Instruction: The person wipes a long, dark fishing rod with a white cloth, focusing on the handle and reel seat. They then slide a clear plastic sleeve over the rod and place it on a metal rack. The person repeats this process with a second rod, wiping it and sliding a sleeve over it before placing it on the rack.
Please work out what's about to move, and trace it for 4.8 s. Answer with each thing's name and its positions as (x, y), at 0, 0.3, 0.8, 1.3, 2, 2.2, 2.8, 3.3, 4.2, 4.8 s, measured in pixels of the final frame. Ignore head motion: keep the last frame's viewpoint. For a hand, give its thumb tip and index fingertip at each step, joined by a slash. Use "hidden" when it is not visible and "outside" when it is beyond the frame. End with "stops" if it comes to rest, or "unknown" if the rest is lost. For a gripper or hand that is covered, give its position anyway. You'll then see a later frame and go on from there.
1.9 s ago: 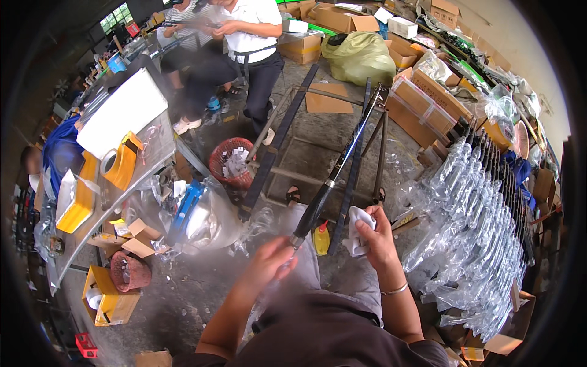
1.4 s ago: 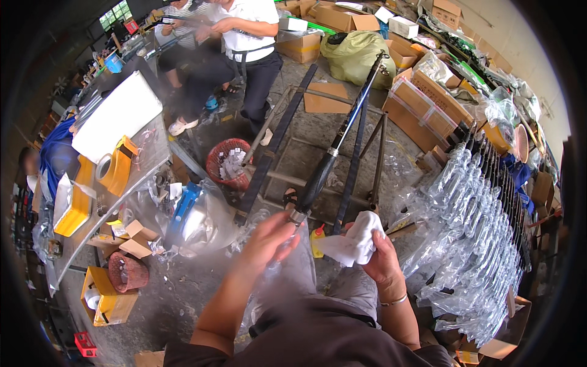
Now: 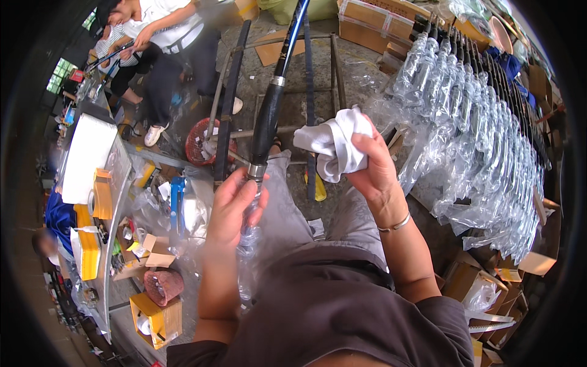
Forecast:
black and blue fishing rod: (278, 83) (295, 81) (298, 80) (300, 82) (314, 88) (317, 89) (331, 103) (324, 103) (303, 106) (307, 114)
white cloth: (336, 143) (329, 145) (338, 136) (345, 140) (344, 140) (331, 150) (342, 112) (351, 104) (314, 139) (316, 143)
left hand: (252, 181)/(264, 176) (262, 178)/(273, 173) (266, 175)/(276, 170) (271, 177)/(280, 170) (277, 179)/(291, 179) (281, 183)/(289, 177) (282, 186)/(270, 165) (279, 189)/(270, 169) (278, 192)/(273, 176) (282, 199)/(277, 182)
right hand: (357, 137)/(344, 115) (349, 141)/(342, 124) (343, 133)/(347, 113) (354, 135)/(346, 121) (335, 135)/(339, 138) (328, 148)/(327, 144) (335, 122)/(321, 99) (345, 118)/(336, 95) (294, 127)/(299, 117) (302, 126)/(307, 127)

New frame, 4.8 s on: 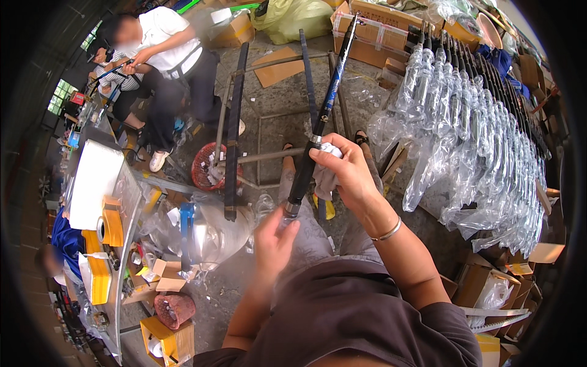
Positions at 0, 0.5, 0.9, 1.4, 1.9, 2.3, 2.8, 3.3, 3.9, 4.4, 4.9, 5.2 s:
black and blue fishing rod: (315, 139) (318, 143) (319, 143) (327, 149) (330, 152) (336, 152) (330, 148) (331, 153) (342, 152) (338, 149) (338, 149) (343, 153)
white cloth: (327, 168) (331, 168) (334, 165) (335, 180) (333, 191) (337, 187) (333, 185) (338, 178) (339, 188) stops
left hand: (296, 223)/(289, 207) (297, 226)/(290, 211) (299, 227)/(292, 212) (301, 228)/(294, 214) (301, 234)/(300, 223) (306, 236)/(305, 226) (300, 225)/(288, 207) (296, 229)/(288, 213) (303, 230)/(293, 213) (304, 233)/(293, 214) (306, 235)/(298, 219) (305, 238)/(305, 221)
right hand: (312, 153)/(316, 153) (316, 154)/(320, 157) (320, 149)/(322, 156) (315, 170)/(316, 172) (337, 163)/(317, 163) (343, 160)/(324, 157) (332, 157)/(320, 157) (323, 166)/(317, 163) (336, 163)/(329, 161) (330, 163)/(326, 170) (333, 165)/(325, 167) (335, 172)/(324, 169)

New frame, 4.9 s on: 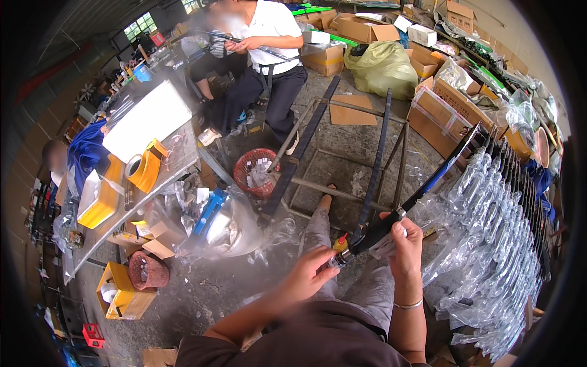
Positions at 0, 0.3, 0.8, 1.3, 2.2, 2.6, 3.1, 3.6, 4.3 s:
black and blue fishing rod: (400, 212) (402, 217) (402, 217) (403, 218) (399, 213) (403, 215) (411, 219) (412, 221) (412, 225)
white cloth: (386, 246) (389, 246) (388, 248) (394, 244) (398, 235) (388, 249) (394, 253) (391, 258) (396, 257)
left hand: (340, 270)/(339, 254) (335, 273)/(342, 259) (338, 275)/(345, 260) (339, 276)/(347, 269) (340, 273)/(350, 266) (344, 272)/(354, 268) (348, 277)/(358, 268) (349, 276)/(359, 273) (349, 279)/(354, 283)
right hand: (394, 223)/(382, 221) (395, 229)/(382, 223) (398, 226)/(384, 226) (389, 235)/(379, 228) (396, 222)/(385, 221) (390, 240)/(383, 225) (401, 247)/(390, 229) (387, 254)/(382, 237) (394, 252)/(389, 236)

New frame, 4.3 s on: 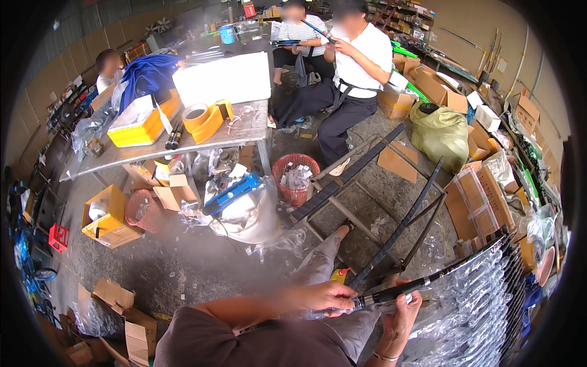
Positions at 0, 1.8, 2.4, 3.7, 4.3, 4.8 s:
black and blue fishing rod: (426, 281) (431, 291) (409, 226) (400, 226) (401, 229) (402, 235)
white cloth: (400, 303) (405, 309) (384, 302) (423, 258) (410, 260) (399, 262)
left hand: (354, 306)/(354, 311) (356, 308)/(362, 309) (350, 272)/(358, 271) (342, 276)/(349, 274) (343, 277)/(349, 276) (341, 280)/(346, 279)
right hand: (403, 297)/(401, 283) (412, 298)/(406, 286) (399, 288)/(394, 279) (417, 256)/(427, 252) (401, 254)/(411, 249) (395, 263)/(404, 253)

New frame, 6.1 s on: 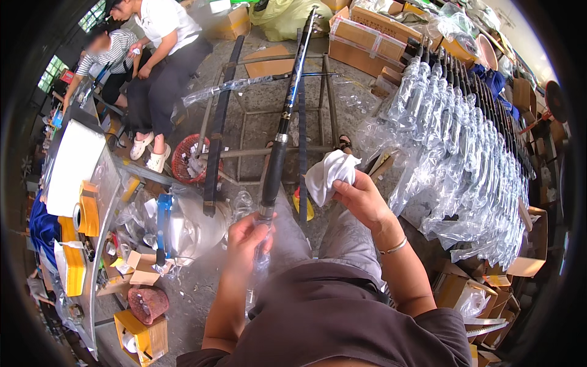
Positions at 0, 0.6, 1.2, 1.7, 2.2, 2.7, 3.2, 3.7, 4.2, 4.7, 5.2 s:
black and blue fishing rod: (281, 139) (285, 136) (291, 135) (299, 135) (316, 141) (315, 149) (320, 153) (314, 149) (324, 153) (327, 159) (327, 163)
white cloth: (330, 174) (324, 191) (337, 180) (339, 183) (324, 158) (310, 195) (338, 174) (302, 200) (328, 170) (321, 187) (313, 205)
left hand: (265, 227)/(273, 216) (265, 224)/(271, 213) (268, 225)/(275, 214) (272, 228)/(281, 217) (277, 231)/(289, 223) (278, 239)/(293, 232) (281, 237)/(295, 233) (282, 238)/(289, 229) (285, 239)/(301, 233) (284, 242)/(302, 239) (283, 244)/(300, 241)
right hand: (337, 181)/(330, 168) (325, 191)/(333, 185) (339, 175)/(347, 174) (329, 180)/(341, 170) (321, 175)/(313, 162) (318, 195)/(312, 181) (328, 188)/(319, 175) (318, 200)/(308, 191) (332, 182)/(321, 171) (331, 195)/(318, 186) (328, 202)/(314, 195)

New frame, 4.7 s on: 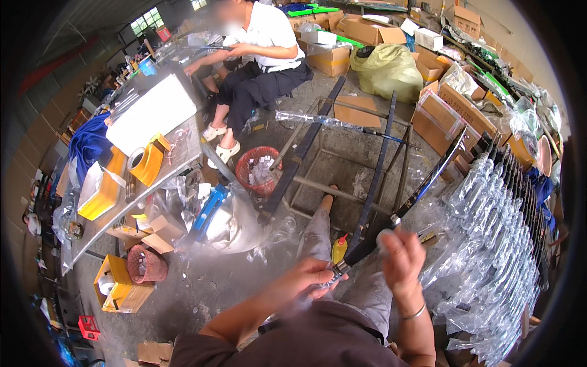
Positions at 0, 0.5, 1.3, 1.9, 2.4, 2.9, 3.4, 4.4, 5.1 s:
black and blue fishing rod: (394, 219) (393, 223) (392, 219) (398, 212) (397, 214) (403, 215) (401, 212) (404, 214) (385, 203)
white cloth: (385, 239) (373, 252) (375, 248) (393, 235) (403, 231) (385, 248) (410, 228) (396, 242) (426, 222)
left hand: (333, 274)/(345, 277) (331, 275)/(343, 279) (330, 273)/(339, 278) (338, 270)/(336, 257) (331, 267)/(332, 249) (328, 259)/(331, 242) (329, 256)/(333, 239) (332, 260)/(334, 242) (327, 266)/(325, 248)
right hand: (388, 249)/(386, 238) (384, 254)/(379, 244) (380, 261)/(380, 244) (393, 241)/(397, 229) (398, 238)/(401, 226) (378, 254)/(381, 243) (400, 234)/(407, 223) (391, 245)/(397, 232) (408, 228)/(416, 215)

